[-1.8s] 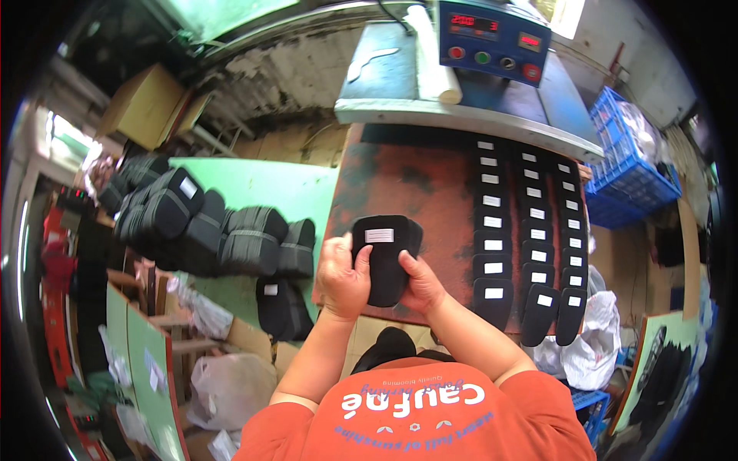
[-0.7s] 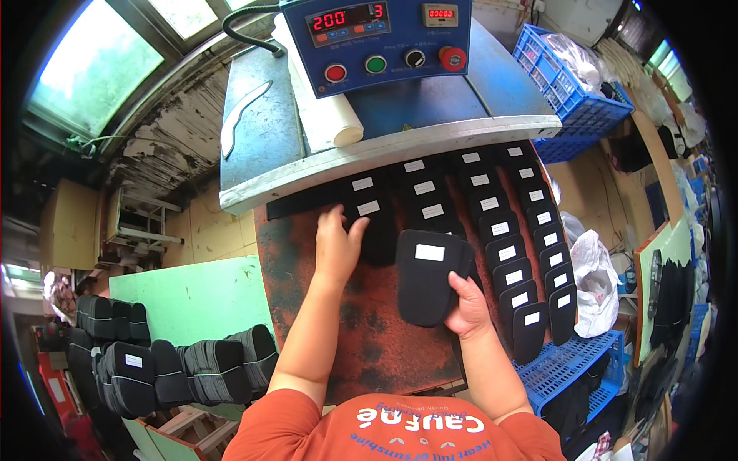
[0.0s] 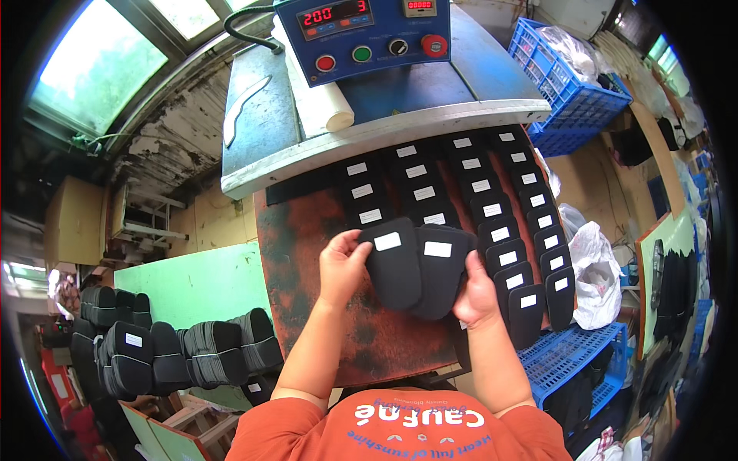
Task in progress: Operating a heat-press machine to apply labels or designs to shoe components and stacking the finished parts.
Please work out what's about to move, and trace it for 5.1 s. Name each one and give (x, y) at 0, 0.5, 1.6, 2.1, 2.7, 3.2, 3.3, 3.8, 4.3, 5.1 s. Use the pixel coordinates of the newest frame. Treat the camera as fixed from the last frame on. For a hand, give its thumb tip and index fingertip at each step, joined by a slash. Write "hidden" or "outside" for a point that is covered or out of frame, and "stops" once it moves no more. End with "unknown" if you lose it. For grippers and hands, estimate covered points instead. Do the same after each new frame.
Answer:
stack of black fabric pieces: (441, 270) (458, 279) (466, 319) hidden hidden hidden hidden hidden hidden hidden
stack of black fabric pieces: (127, 357) (127, 357) (127, 357) (127, 357) (127, 357) (127, 357) (127, 357) (127, 357) (130, 365) (362, 326)
black labeled fabric piece: (393, 263) (382, 246) stops
black labeled fabric piece: hidden (401, 285) (393, 270) stops
left hand: (367, 245)/(362, 234) (372, 267)/(367, 256) (381, 308)/(370, 296) (387, 325)/(379, 316) (389, 337)/(381, 327) (408, 297)/(380, 267) (411, 288)/(379, 263) (194, 332)/(164, 328) (151, 380)/(126, 384) (376, 421)/(371, 421)
right hand: (471, 250)/(445, 241) (493, 258)/(461, 249) (488, 296)/(470, 293) (435, 354)/(438, 326) (430, 372)/(437, 345) (431, 363)/(436, 340) (431, 359)/(436, 338) (446, 346)/(445, 327) (366, 395)/(348, 359) (380, 316)/(357, 297)

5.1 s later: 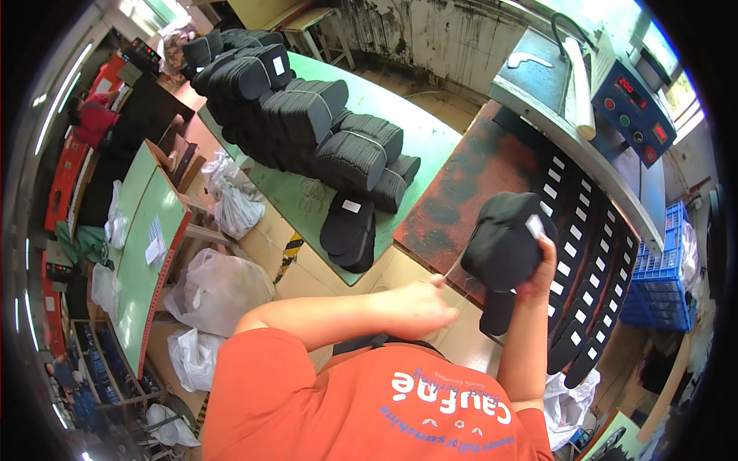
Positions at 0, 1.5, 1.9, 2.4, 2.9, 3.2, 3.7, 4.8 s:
stack of black fabric pieces: (507, 240) (477, 226) (539, 246) (522, 222) (525, 218) (527, 221) (518, 226) (499, 241)
black labeled fabric piece: hidden hidden (505, 170) (532, 138) stops
black labeled fabric piece: hidden hidden hidden hidden (498, 161) (522, 148) stops
black labeled fabric piece: hidden hidden hidden hidden hidden (502, 174) (514, 158) (514, 158)
left hand: (429, 324)/(427, 321) (466, 221)/(454, 190) (488, 154)/(491, 152) (507, 144)/(501, 129) (493, 141)/(489, 127) (495, 156)/(497, 144) (490, 161)/(494, 156) (489, 206)/(491, 197)
right hand: (538, 240)/(524, 220) (507, 238)/(492, 211) (562, 260)/(547, 235) (543, 225)/(544, 219) (547, 222)/(544, 213) (552, 226)/(549, 214) (542, 226)/(540, 215) (522, 236)/(522, 227)

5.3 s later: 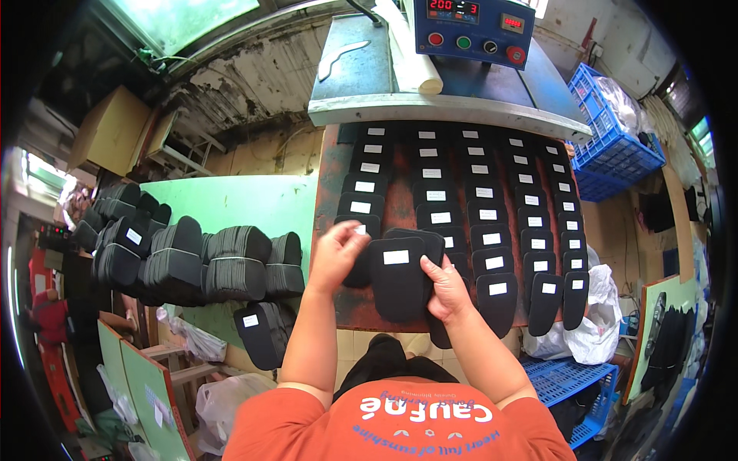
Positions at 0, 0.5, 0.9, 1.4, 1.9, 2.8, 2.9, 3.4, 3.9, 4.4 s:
stack of black fabric pieces: (404, 275) (406, 294) (439, 303) (289, 375) (253, 353) (240, 340) stops
banded bundle of black pieces: (173, 254) (173, 254) (173, 254) (173, 254) (173, 254) (173, 254) (173, 254) (173, 254) (169, 264) (312, 302)
red sliding press tray: (447, 217) (447, 217) (447, 217) (447, 217) (438, 215) (445, 142) (441, 139) (446, 144) hidden hidden
left hand: (364, 238)/(360, 227) (351, 249)/(342, 238) (335, 268)/(332, 259) (280, 331)/(274, 310) (236, 334)/(221, 326) (218, 359)/(217, 358) (202, 352)/(197, 352) (173, 270)/(143, 269) (175, 288)/(157, 282) (272, 298)/(304, 293)
right hand: (423, 257)/(420, 245) (424, 272)/(420, 259) (457, 281)/(447, 270) (463, 352)/(451, 354) (462, 325)/(454, 327) (475, 156)/(470, 161) (473, 152)/(468, 156) (471, 152)/(466, 157) (345, 250)/(322, 223) (355, 308)/(303, 303)

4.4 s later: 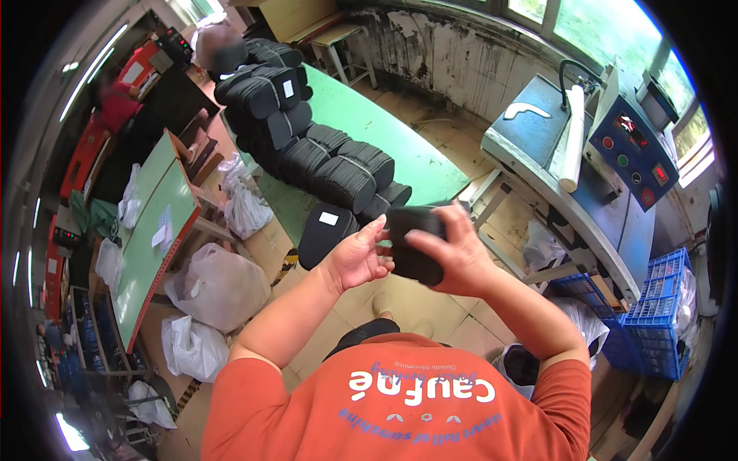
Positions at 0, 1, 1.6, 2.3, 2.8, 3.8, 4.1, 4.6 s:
banded bundle of black pieces: (417, 243) (373, 265) (345, 261) stops
red sliding press tray: hidden hidden hidden (558, 225) (554, 250) (525, 282) stops
thick stack of black labeled pieces: hidden hidden hidden hidden hidden (485, 361) (495, 359) (486, 281)
left hand: (378, 219)/(401, 236) (307, 228)/(322, 239) (304, 210)/(311, 205) (239, 188)/(246, 177) (454, 186)/(461, 183) (508, 357)/(519, 342) (530, 339)/(544, 333) (509, 234)/(507, 237)
right hand: (430, 275)/(411, 238) (405, 251)/(400, 250) (384, 249)/(394, 254) (575, 267)/(562, 247) (537, 311)/(526, 292) (485, 381)/(484, 362) (488, 370)/(502, 361) (481, 296)/(509, 290)

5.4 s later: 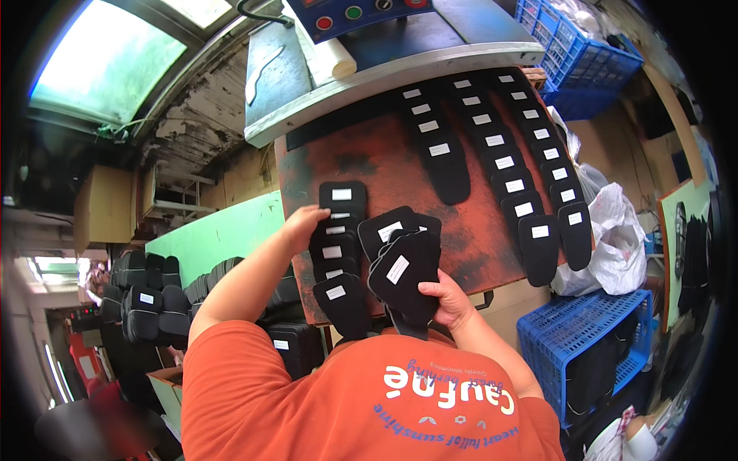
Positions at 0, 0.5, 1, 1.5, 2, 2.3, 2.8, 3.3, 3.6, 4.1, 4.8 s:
thick stack of black labeled pieces: (406, 267) (392, 265) (401, 231) (417, 237) (414, 235) (421, 231) (442, 266) (526, 300) (577, 324) (628, 343) (609, 283)
rubber band: hidden hidden hidden hidden (390, 197) (382, 199) (461, 267) (532, 338) (565, 345) (631, 333) (607, 276)
left hand: (330, 209)/(335, 212) (374, 247)/(386, 222) (354, 179)/(369, 173) (378, 203)/(402, 206) (373, 229)/(393, 189) (354, 220)/(370, 193) (407, 235)/(422, 223) (482, 363)/(514, 360) (535, 349)/(544, 350) (600, 296)/(599, 291) (573, 305)/(574, 299)
right hand: (420, 287)/(406, 263) (415, 291)/(407, 252) (426, 263)/(412, 210) (441, 268)/(433, 212) (428, 268)/(412, 205) (445, 255)/(426, 191) (482, 277)/(452, 249) (518, 314)/(547, 259) (577, 344)/(597, 296) (630, 357)/(627, 341) (614, 286)/(607, 280)

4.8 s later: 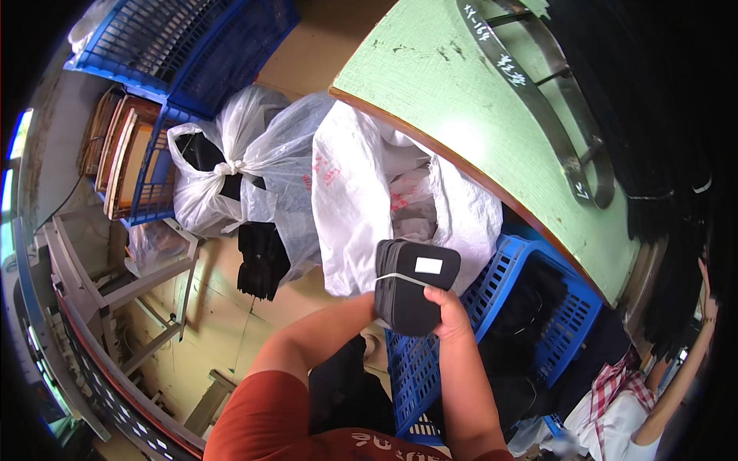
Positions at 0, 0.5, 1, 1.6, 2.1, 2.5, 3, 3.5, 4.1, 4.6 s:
thick stack of black labeled pieces: (415, 286) (461, 274) (459, 260) (441, 418) (499, 440) (487, 444) outside hidden hidden hidden
white plastic bag: (412, 202) (404, 203) (322, 205) (359, 412) (417, 449) outside outside outside outside hidden
rubber band: (404, 278) (457, 253) (457, 239) (432, 432) (500, 441) (482, 442) hidden hidden hidden hidden
left hand: (409, 305)/(414, 282) (437, 203)/(431, 193) (251, 211)/(263, 201) (406, 413)/(416, 397) (366, 367)/(360, 353) (260, 415)/(267, 412) outside outside outside unknown
right hand: (425, 291)/(416, 275) (477, 283)/(463, 265) (473, 272)/(463, 255) (502, 426)/(484, 388) (513, 456)/(505, 433) (500, 455)/(497, 430) outside/(457, 460) (350, 460)/(343, 434) (370, 435)/(367, 419) (381, 423)/(372, 453)

